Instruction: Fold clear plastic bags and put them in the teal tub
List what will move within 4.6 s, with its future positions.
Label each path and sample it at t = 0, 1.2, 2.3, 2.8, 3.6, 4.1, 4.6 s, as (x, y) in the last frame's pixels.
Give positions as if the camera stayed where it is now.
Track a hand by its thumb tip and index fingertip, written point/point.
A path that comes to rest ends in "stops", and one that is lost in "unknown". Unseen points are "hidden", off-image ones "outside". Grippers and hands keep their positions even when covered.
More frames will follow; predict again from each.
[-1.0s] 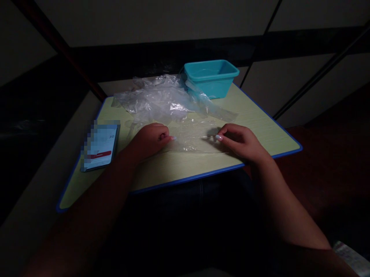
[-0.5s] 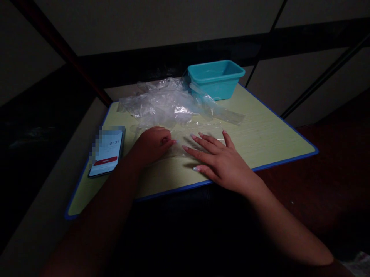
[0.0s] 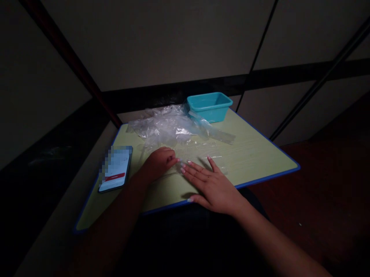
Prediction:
clear plastic bag: (184, 158) (182, 159) (182, 159) (182, 161) (182, 166) (184, 164) (181, 164)
left hand: (178, 159)/(172, 164) (175, 187)/(176, 174) (164, 172)/(159, 175) (156, 180)/(152, 178) (196, 204)/(193, 178) (195, 200)/(194, 174) (165, 200)/(163, 180)
right hand: (188, 200)/(181, 171) (189, 209)/(182, 173) (189, 209)/(180, 174) (189, 208)/(181, 174) (192, 205)/(181, 178) (193, 204)/(180, 178) unknown

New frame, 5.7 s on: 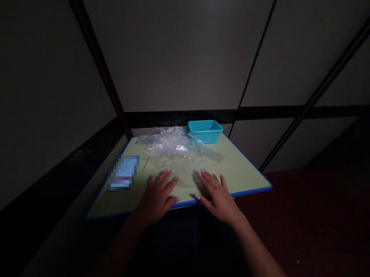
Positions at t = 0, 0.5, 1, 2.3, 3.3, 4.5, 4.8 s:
left hand: (174, 197)/(179, 179) (175, 192)/(180, 175) (175, 198)/(181, 183) (171, 187)/(171, 178) (185, 212)/(184, 185) (165, 206)/(167, 188) (172, 207)/(173, 187)
right hand: (199, 198)/(197, 175) (206, 203)/(203, 182) (204, 205)/(200, 184) (174, 210)/(173, 184) (178, 213)/(174, 187) (197, 202)/(197, 178) (197, 202)/(197, 178)

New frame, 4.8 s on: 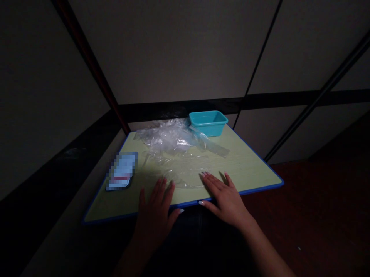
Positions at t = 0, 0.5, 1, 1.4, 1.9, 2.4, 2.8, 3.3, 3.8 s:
left hand: (175, 206)/(175, 185) (180, 193)/(182, 177) (182, 193)/(181, 176) (179, 192)/(181, 177) (179, 191)/(181, 176) (179, 192)/(180, 174) (181, 199)/(187, 180) (182, 198)/(186, 179) (168, 191)/(168, 175)
right hand: (201, 201)/(201, 175) (202, 202)/(202, 174) (201, 203)/(197, 179) (186, 209)/(183, 184) (194, 203)/(195, 180) (210, 201)/(210, 178) (209, 190)/(208, 177) (206, 181)/(209, 181) (207, 179)/(209, 180)

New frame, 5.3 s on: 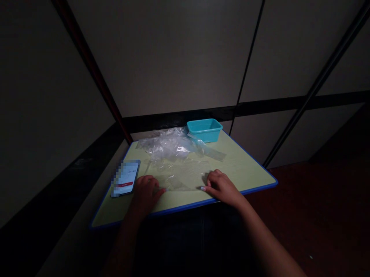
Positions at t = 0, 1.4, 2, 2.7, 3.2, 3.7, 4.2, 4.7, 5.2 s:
left hand: (163, 189)/(159, 188) (164, 181)/(164, 176) (172, 183)/(170, 175) (175, 175)/(171, 180) (174, 171)/(169, 175) (171, 172)/(166, 176) stops

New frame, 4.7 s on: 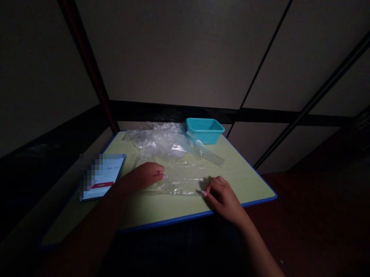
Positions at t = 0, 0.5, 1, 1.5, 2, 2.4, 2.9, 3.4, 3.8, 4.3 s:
left hand: (165, 176)/(156, 179) (165, 176)/(156, 179) (164, 176)/(156, 179) (166, 173)/(158, 178) (165, 173)/(158, 178) (167, 173)/(159, 178) (167, 173)/(159, 179) (167, 174)/(159, 179) (167, 174)/(159, 178) (148, 195)/(147, 193)
right hand: (205, 192)/(208, 195) (205, 194)/(208, 197) (202, 197)/(208, 198) (203, 196)/(207, 199) (203, 197)/(207, 200) (204, 196)/(208, 200) (185, 211)/(182, 191) (164, 219)/(168, 188) (162, 225)/(165, 192) (159, 235)/(166, 192)

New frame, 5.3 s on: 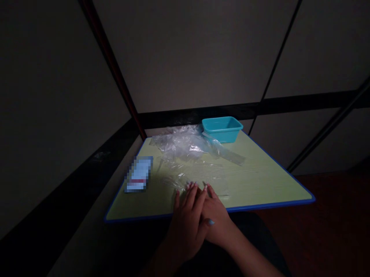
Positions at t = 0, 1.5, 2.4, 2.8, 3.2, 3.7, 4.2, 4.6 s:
left hand: (209, 219)/(207, 190) (198, 213)/(196, 189) (187, 214)/(190, 191) (172, 220)/(176, 196) (165, 218)/(170, 197) (180, 212)/(186, 192) (193, 162)/(190, 162) (186, 161)/(180, 167)
right hand: (191, 214)/(180, 195) (203, 215)/(195, 191) (216, 212)/(215, 189) (216, 212)/(215, 189) (215, 213)/(215, 189) (260, 189)/(265, 171) (313, 174)/(343, 159) (205, 166)/(207, 159)

